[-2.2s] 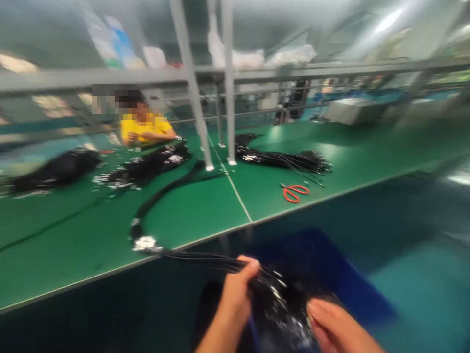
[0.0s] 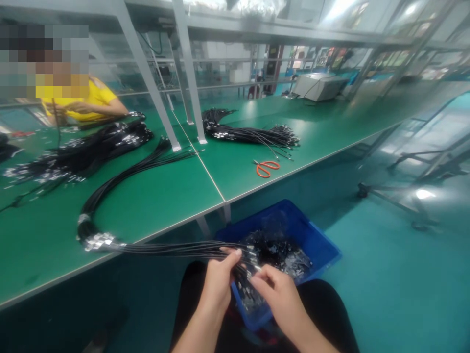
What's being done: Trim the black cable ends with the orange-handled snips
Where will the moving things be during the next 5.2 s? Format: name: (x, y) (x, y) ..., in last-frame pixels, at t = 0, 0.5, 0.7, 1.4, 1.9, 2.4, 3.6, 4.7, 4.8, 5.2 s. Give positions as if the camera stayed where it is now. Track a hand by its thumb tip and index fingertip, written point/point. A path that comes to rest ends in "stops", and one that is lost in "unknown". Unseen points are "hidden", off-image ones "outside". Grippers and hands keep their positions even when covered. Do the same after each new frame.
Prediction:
bundle of black cables: (140, 249) (139, 249) (141, 247) (140, 245) (141, 243) (145, 242) (146, 242) (204, 209) (205, 205) (165, 229)
left hand: (245, 250)/(238, 254) (244, 252)/(236, 256) (246, 250)/(239, 254) (241, 239)/(236, 241) (241, 234)/(237, 238) (247, 231)/(244, 236) (237, 226)/(242, 235) (213, 212)/(209, 218) (218, 209)/(213, 214) (212, 214)/(217, 206)
right hand: (250, 278)/(259, 289) (251, 276)/(257, 288) (251, 274)/(260, 295) (258, 254)/(259, 265) (263, 263)/(265, 263) (259, 259)/(262, 275) (268, 252)/(266, 244) (242, 236)/(241, 230) (231, 234)/(230, 219) (237, 202)/(234, 196)

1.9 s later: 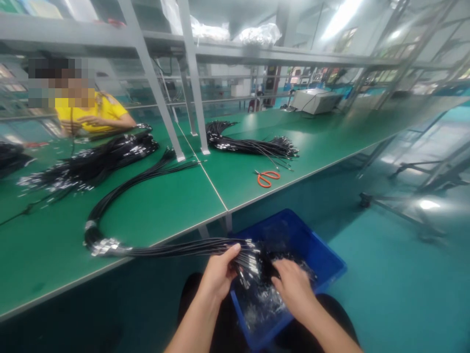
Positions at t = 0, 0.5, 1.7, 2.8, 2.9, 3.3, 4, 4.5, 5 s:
bundle of black cables: (145, 252) (149, 251) (150, 251) (208, 218) (210, 214) (170, 239) (163, 233) (161, 239) (167, 235)
left hand: (243, 244)/(239, 248) (248, 241)/(245, 246) (238, 236)/(244, 245) (216, 221)/(211, 227) (220, 218)/(215, 223) (214, 223)/(219, 215) (206, 216)/(205, 217) (203, 215)/(202, 221) (207, 211)/(206, 217)
right hand: (265, 275)/(267, 275) (261, 271)/(265, 288) (270, 263)/(268, 255) (244, 246)/(242, 240) (233, 244)/(232, 229) (239, 211)/(235, 205) (228, 200)/(226, 198) (233, 228)/(226, 210) (231, 215)/(229, 202)

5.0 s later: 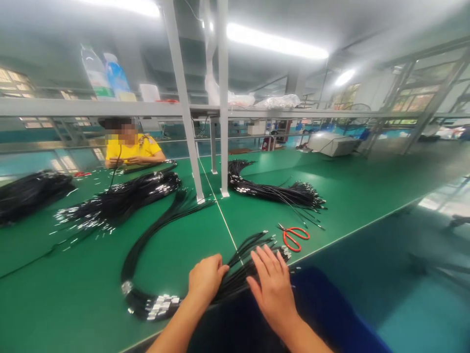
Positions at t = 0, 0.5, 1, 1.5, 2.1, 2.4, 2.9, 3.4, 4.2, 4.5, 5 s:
bundle of black cables: (180, 306) (176, 308) (183, 307) (191, 311) (187, 307) stops
orange-handled snips: (293, 236) (293, 236) (291, 235) (290, 237) outside outside outside outside outside outside outside
single black cable: hidden hidden hidden hidden (233, 318) (235, 324) (229, 334) (229, 336) (232, 329) stops
left hand: (223, 265)/(221, 272) (215, 261)/(212, 270) (244, 296)/(249, 301) (254, 282)/(259, 293) (297, 328)/(305, 341) (300, 345)/outside (302, 351)/outside outside (303, 329)/(300, 347) (310, 331)/(307, 352) (309, 330)/outside
right hand: (251, 275)/(249, 255) (240, 284)/(246, 256) (283, 237)/(284, 230) (293, 233)/(288, 237) (330, 345)/(342, 327) (311, 340)/(328, 327) (312, 340)/(322, 328) (310, 339)/(320, 332) (315, 341)/(317, 330) stops

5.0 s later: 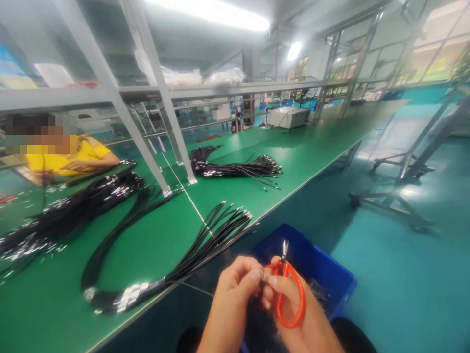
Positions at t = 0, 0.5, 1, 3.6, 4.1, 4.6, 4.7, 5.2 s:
orange-handled snips: (288, 284) (287, 283) (287, 279) hidden (270, 302) (284, 294) (288, 283) (274, 281)
single black cable: (201, 290) (201, 290) (196, 286) (195, 283) (198, 282) (201, 283) (203, 285) (203, 288)
left hand: (262, 265)/(264, 281) (264, 267)/(261, 270) (250, 267)/(256, 264) (249, 267)/(250, 269) (251, 269)/(253, 273) (255, 267)/(257, 270) (256, 269)/(259, 273) (256, 274)/(263, 282)

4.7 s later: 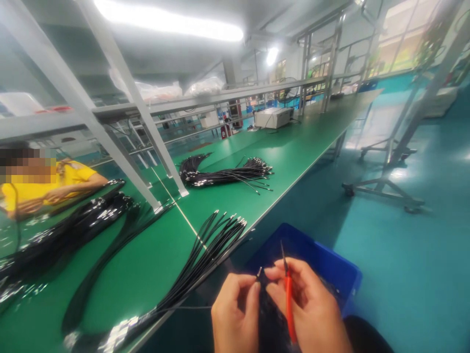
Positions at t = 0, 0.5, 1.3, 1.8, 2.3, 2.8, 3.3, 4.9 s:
orange-handled snips: (289, 292) (274, 292) (290, 293) (299, 282) (284, 293) (285, 294) (282, 316) (312, 299)
single black cable: (200, 308) (201, 312) (204, 309) (208, 308) (201, 311) (199, 313) (192, 314) (201, 300)
left hand: (256, 281)/(259, 284) (255, 286)/(264, 294) (259, 290)/(269, 296) (263, 292)/(273, 297) (263, 289)/(266, 303) (261, 292)/(260, 303) (252, 286)/(252, 293) (258, 286)/(267, 292)
right hand: (267, 281)/(274, 268) (256, 279)/(263, 269) (269, 273)/(275, 267) (275, 270)/(285, 259) (262, 288)/(269, 270) (266, 291)/(268, 271) (282, 324)/(262, 333) (306, 307)/(286, 293)

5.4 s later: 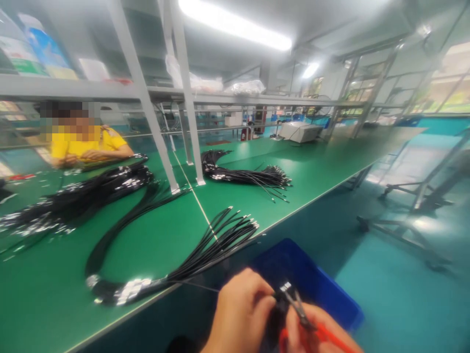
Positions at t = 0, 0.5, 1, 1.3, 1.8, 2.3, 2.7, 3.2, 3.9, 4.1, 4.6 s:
orange-handled snips: (324, 307) (325, 301) (321, 307) (308, 307) (298, 303) (296, 301) (297, 293) (297, 293) (295, 295) (282, 299) (280, 309)
single black cable: (204, 287) (237, 284) hidden hidden hidden hidden hidden hidden hidden hidden hidden
single black cable: hidden hidden (208, 282) (207, 288) (205, 291) (201, 284) (197, 283) (194, 281) (197, 285) (197, 284) (191, 282)
left hand: (272, 301)/(280, 309) (205, 262)/(210, 265) (270, 285)/(276, 293) (268, 294)/(269, 304) (268, 291)/(263, 301) (265, 278)/(263, 288) (254, 269)/(256, 269) (252, 276)/(260, 273) (261, 279)/(256, 287) (261, 279)/(258, 287) (252, 274)/(251, 281)

